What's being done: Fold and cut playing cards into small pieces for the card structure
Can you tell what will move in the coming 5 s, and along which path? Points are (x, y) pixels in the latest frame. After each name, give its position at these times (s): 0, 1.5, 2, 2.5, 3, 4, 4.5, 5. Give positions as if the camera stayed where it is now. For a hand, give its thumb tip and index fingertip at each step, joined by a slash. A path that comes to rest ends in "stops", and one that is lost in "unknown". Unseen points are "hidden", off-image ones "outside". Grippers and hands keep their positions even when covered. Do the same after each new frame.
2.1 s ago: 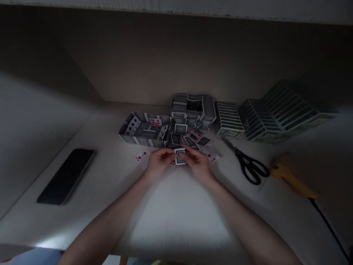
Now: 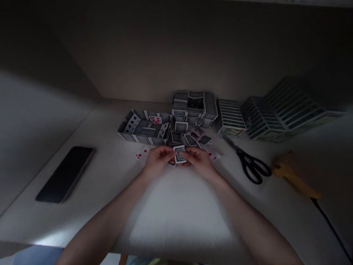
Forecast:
left hand: (178, 152)/(175, 153) (178, 156)/(174, 165) stops

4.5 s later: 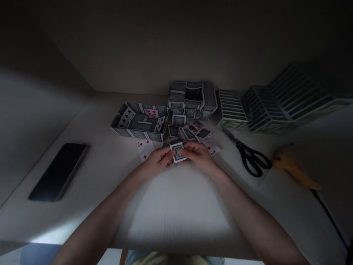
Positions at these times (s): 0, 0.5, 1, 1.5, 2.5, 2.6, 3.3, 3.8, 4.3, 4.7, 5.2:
folded playing card with dark patterned back: (178, 152) (178, 152) (179, 153) (179, 153) (176, 148) (177, 148) (172, 157) (172, 160) (175, 160) (177, 162) (176, 163)
left hand: (175, 153)/(171, 162) (175, 152)/(172, 161) (177, 152)/(173, 163) (178, 153)/(174, 163) (174, 150)/(172, 161) (175, 152)/(173, 162) (176, 151)/(174, 155) (177, 152)/(172, 159) (174, 148)/(168, 163) (176, 153)/(172, 163) (175, 154)/(166, 164)
right hand: (179, 151)/(181, 152) (180, 149)/(182, 154) (181, 148)/(185, 159) (181, 148)/(185, 159) (182, 145)/(185, 156) (183, 144)/(186, 156) (176, 156)/(181, 164) (175, 159)/(181, 166) (178, 154)/(181, 161) (177, 155)/(181, 162) (177, 156)/(183, 164)

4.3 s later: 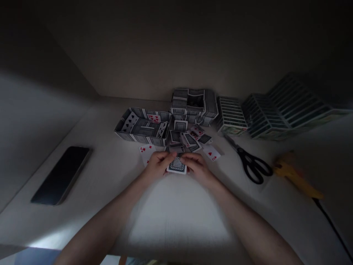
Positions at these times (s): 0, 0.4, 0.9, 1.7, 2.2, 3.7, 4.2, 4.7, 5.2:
left hand: (176, 153)/(170, 168) (178, 158)/(174, 168) (177, 159)/(168, 169) (177, 155)/(174, 162) (179, 156)/(174, 164) (179, 159)/(174, 169) (181, 162)/(176, 171) (178, 162)/(173, 170) (181, 165)/(177, 171)
right hand: (180, 159)/(183, 167) (179, 160)/(183, 168) (179, 162)/(185, 170) (182, 154)/(183, 159) (181, 156)/(182, 161) (181, 156)/(184, 166) (184, 154)/(188, 164) (178, 158)/(180, 159) (181, 155)/(181, 161)

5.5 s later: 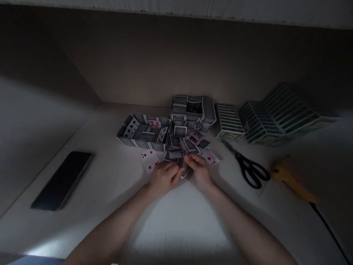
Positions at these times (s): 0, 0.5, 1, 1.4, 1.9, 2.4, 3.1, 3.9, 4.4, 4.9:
folded playing card with dark patterned back: (185, 170) (172, 163) (171, 163) (171, 163) (171, 163) hidden hidden hidden hidden hidden
red diamonds playing card: (150, 160) (150, 160) (150, 160) (150, 160) (151, 156) (173, 162) (183, 157) (186, 158) (179, 163) (177, 161)
left hand: (182, 169)/(176, 177) (169, 161)/(166, 172) (176, 174)/(172, 170) (153, 169)/(154, 156) (154, 163)/(152, 165) (167, 164)/(172, 159) (179, 168)/(184, 162) (179, 163)/(178, 155) (176, 158)/(173, 163) (175, 156)/(172, 160)
right hand: (185, 157)/(187, 165) (196, 146)/(195, 144) (194, 148)/(191, 156) (191, 148)/(190, 155) (189, 149)/(188, 157) (181, 161)/(179, 155) (178, 166)/(182, 148) (180, 160)/(183, 154) (177, 161)/(178, 158) (179, 159)/(180, 167)

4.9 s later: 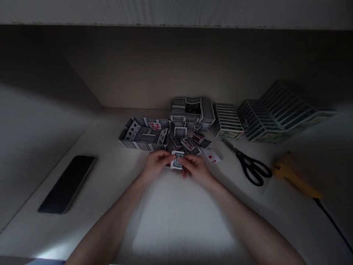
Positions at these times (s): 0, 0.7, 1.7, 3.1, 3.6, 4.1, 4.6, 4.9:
left hand: (175, 156)/(173, 160) (175, 159)/(174, 160) (177, 159)/(175, 160) (177, 161)/(175, 160) stops

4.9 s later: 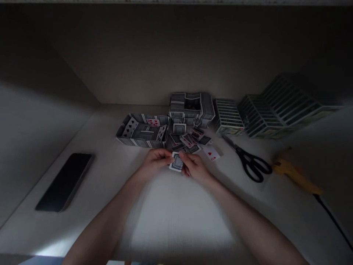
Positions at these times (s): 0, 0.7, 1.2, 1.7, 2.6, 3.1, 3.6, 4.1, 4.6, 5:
red diamonds playing card: (176, 162) (177, 160) (176, 159) (176, 158) (176, 157) (176, 156) (176, 156) (175, 155) (176, 155) (176, 151)
left hand: (175, 160)/(175, 160) (175, 160)/(174, 159) (174, 158)/(172, 158) (174, 157)/(172, 157) (173, 156)/(170, 156) (173, 156)/(170, 156) stops
right hand: (181, 153)/(182, 168) (178, 156)/(180, 171) (177, 157)/(177, 172) (176, 158)/(175, 172) (174, 160)/(176, 175) (173, 160)/(178, 176) (174, 160)/(178, 174) (176, 157)/(176, 170) (175, 159)/(179, 167) (179, 154)/(184, 158)

